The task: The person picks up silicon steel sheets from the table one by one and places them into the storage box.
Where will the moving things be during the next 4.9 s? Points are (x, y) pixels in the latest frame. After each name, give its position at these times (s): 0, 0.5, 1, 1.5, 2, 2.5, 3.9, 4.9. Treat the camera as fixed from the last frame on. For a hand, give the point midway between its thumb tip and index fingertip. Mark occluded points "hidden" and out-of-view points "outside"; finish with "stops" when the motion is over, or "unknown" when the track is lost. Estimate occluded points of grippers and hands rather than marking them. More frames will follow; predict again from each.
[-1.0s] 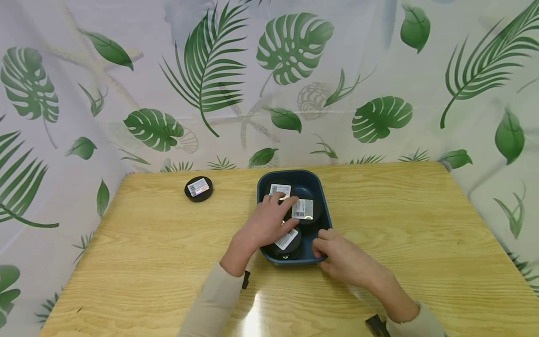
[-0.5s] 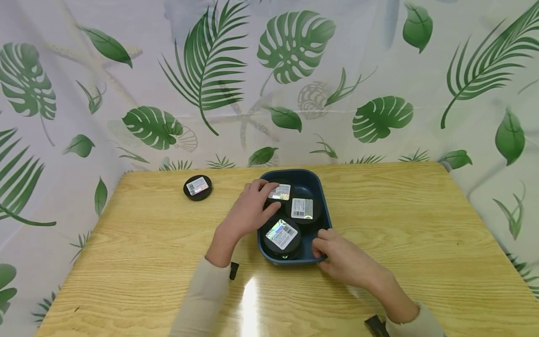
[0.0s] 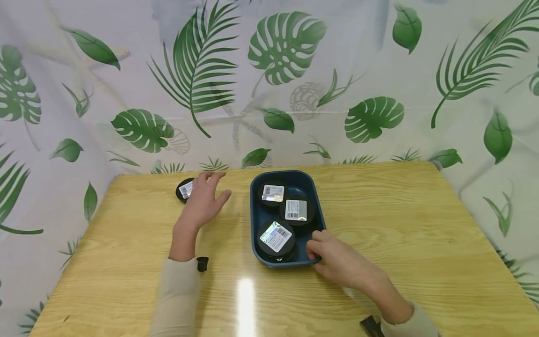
black round disc with white label: (190, 190) (192, 188) (191, 189) (190, 191) (191, 191) (193, 197) (198, 202) (205, 196)
left hand: (240, 181) (219, 182) (214, 190) (216, 193) (216, 194) (218, 200) (219, 199) (228, 194)

